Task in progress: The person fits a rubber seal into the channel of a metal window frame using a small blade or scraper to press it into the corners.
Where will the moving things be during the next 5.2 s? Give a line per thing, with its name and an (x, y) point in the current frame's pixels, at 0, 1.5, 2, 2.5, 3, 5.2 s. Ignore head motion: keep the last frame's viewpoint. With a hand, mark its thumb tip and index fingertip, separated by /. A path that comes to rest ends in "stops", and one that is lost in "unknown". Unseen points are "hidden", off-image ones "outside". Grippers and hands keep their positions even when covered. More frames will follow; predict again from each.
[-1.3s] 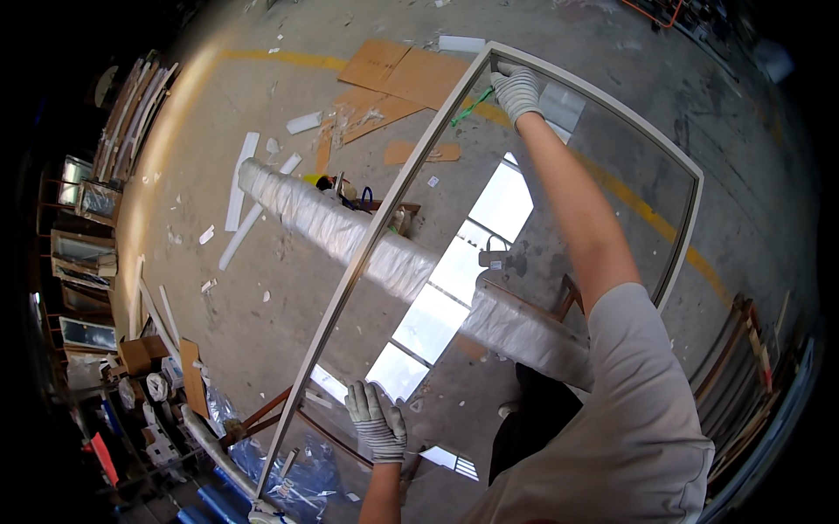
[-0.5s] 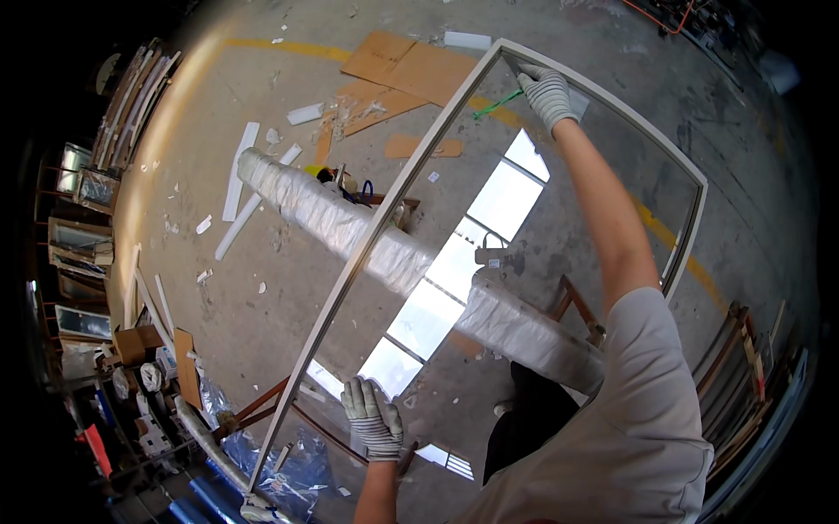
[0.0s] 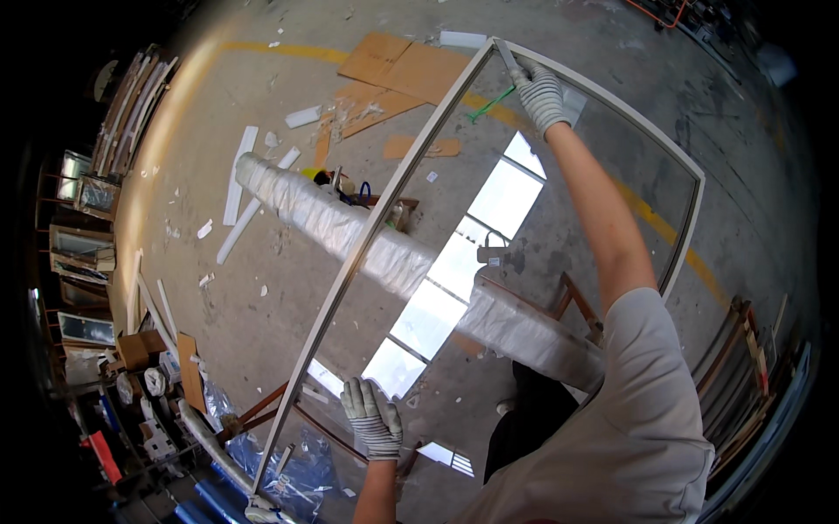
small metal scraper with green cord: (511, 62) (488, 42) (508, 49) (426, 108) (439, 220) (502, 56)
left hand: (390, 405)/(364, 382) (392, 406)/(366, 384) (394, 403)/(366, 380) (391, 396)/(365, 375) (393, 383)/(365, 365) unknown
right hand: (510, 70)/(514, 64) (492, 52)/(503, 53) (490, 43)/(488, 46) (428, 115)/(432, 119) (426, 225)/(427, 228) (503, 65)/(509, 56)

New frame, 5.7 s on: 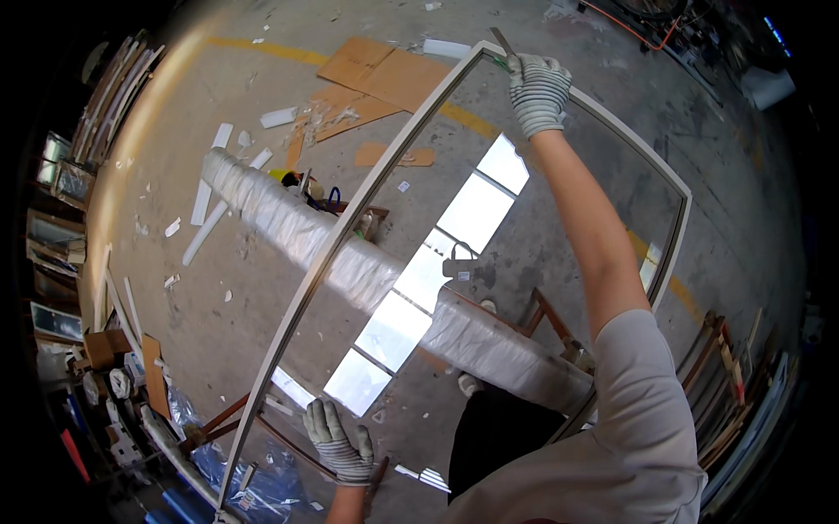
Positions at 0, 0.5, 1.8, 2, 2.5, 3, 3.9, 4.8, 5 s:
small metal scraper with green cord: (506, 47) (493, 60) stops
right hand: (508, 61)/(515, 52) (498, 66)/(507, 64) (497, 79)/(508, 76) (500, 78)/(510, 76) (499, 75)/(507, 71) stops

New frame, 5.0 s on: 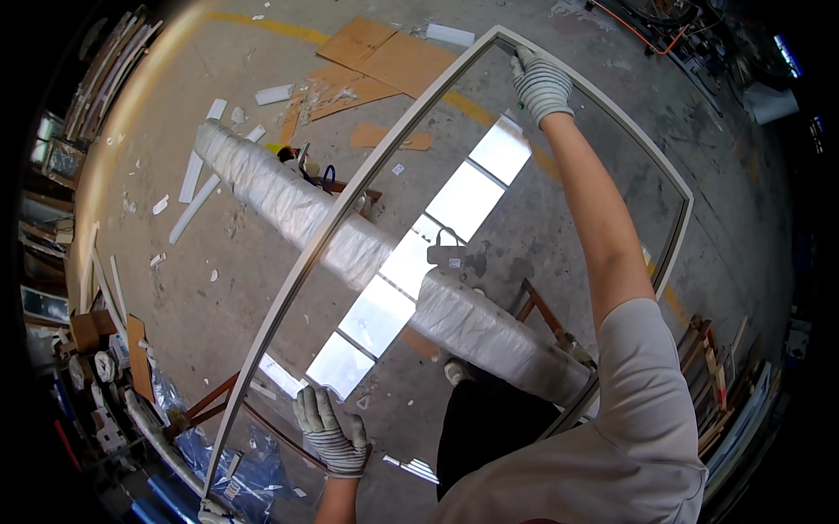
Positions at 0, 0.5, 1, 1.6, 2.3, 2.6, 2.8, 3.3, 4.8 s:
small metal scraper with green cord: (509, 50) (510, 50) (508, 48) (505, 51) (505, 52) (503, 53) (507, 53) (503, 49) (477, 31)
right hand: (513, 60)/(522, 57) (514, 58)/(523, 57) (512, 58)/(522, 54) (508, 60)/(519, 62) (506, 61)/(518, 62) (506, 63)/(517, 65) (508, 60)/(521, 61) (505, 62)/(515, 61) (481, 48)/(491, 40)

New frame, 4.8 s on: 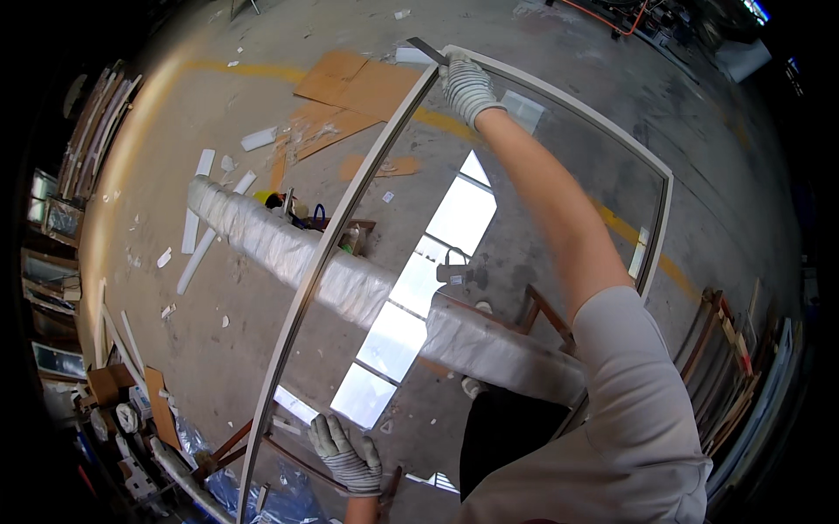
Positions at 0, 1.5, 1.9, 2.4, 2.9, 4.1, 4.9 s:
small metal scraper with green cord: (433, 54) (485, 69) (496, 77) (525, 108) (552, 217) (719, 281) (669, 134)
left hand: (367, 436)/(332, 418) (368, 438)/(330, 418) (368, 438)/(332, 418) (364, 430)/(332, 413) (378, 399)/(337, 387) (566, 292)/(527, 291) (639, 203)/(610, 182)
right hand: (439, 69)/(448, 60) (490, 74)/(495, 73) (501, 83)/(506, 82) (538, 115)/(528, 117) (563, 233)/(551, 231) (719, 296)/(712, 288) (673, 143)/(669, 144)

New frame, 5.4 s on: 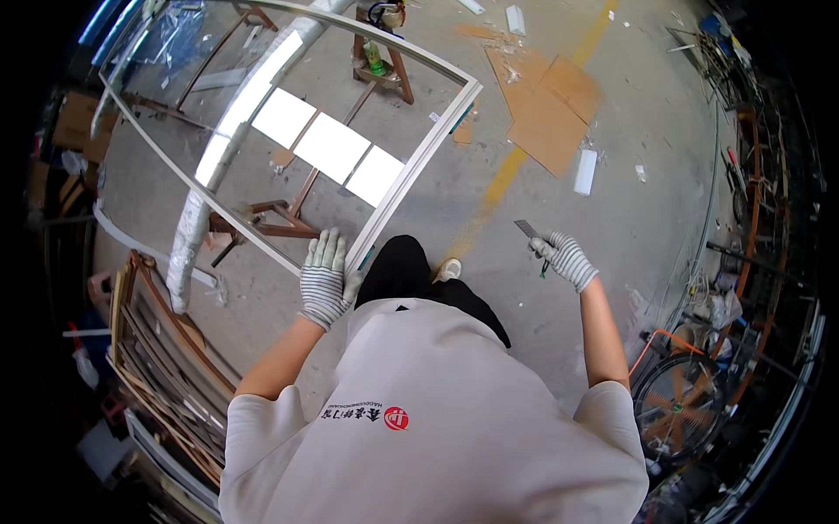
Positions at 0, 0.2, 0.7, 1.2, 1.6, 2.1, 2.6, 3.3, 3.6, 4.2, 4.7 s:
small metal scraper with green cord: (532, 233) (527, 169) (452, 79) (438, 115) (443, 127) hidden hidden (444, 127) (448, 122) (452, 114) (443, 120)
left hand: (355, 274)/(342, 237) (358, 273)/(344, 241) (347, 266)/(314, 247) (364, 236)/(327, 247) (369, 228)/(330, 235) (367, 225)/(329, 234) unknown
right hand: (532, 242)/(532, 249) (534, 178)/(535, 174) (462, 77)/(457, 74) (443, 103)/(433, 115) (446, 110)/(437, 125) (449, 111)/(444, 125) (461, 96)/(453, 111) (443, 114)/(437, 125) (447, 113)/(431, 121) (445, 106)/(436, 118) (442, 106)/(431, 120)

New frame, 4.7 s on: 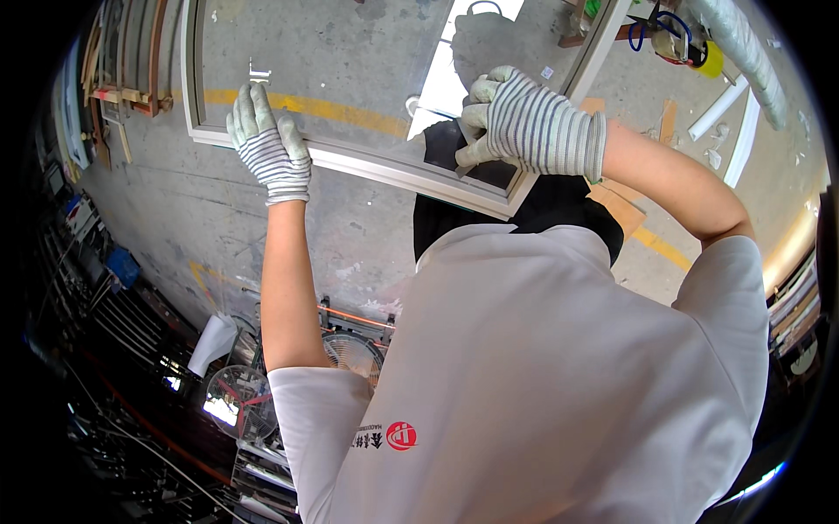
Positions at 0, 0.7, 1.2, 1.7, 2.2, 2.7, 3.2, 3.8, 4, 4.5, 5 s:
small metal scraper with green cord: (465, 168) (473, 175) (458, 168) (478, 163) (514, 153) (545, 168) (564, 176) (565, 179) (555, 178) (539, 154) (542, 153)
left hand: (290, 115)/(259, 82) (290, 116)/(259, 83) (290, 116)/(258, 83) (297, 118)/(270, 90) (464, 191)/(463, 181) (459, 189)/(449, 177) (364, 222)/(369, 200) (479, 154)/(482, 152) (441, 222)/(443, 216) (477, 210)/(490, 170) (486, 220)/(485, 201)
right hand: (488, 163)/(466, 147) (489, 155)/(466, 161) (468, 166)/(469, 140) (497, 154)/(480, 150) (538, 147)/(521, 138) (566, 167)/(550, 155) (585, 175)/(572, 164) (586, 180)/(572, 168) (578, 175)/(563, 164) (561, 151)/(547, 137) (566, 153)/(553, 136)

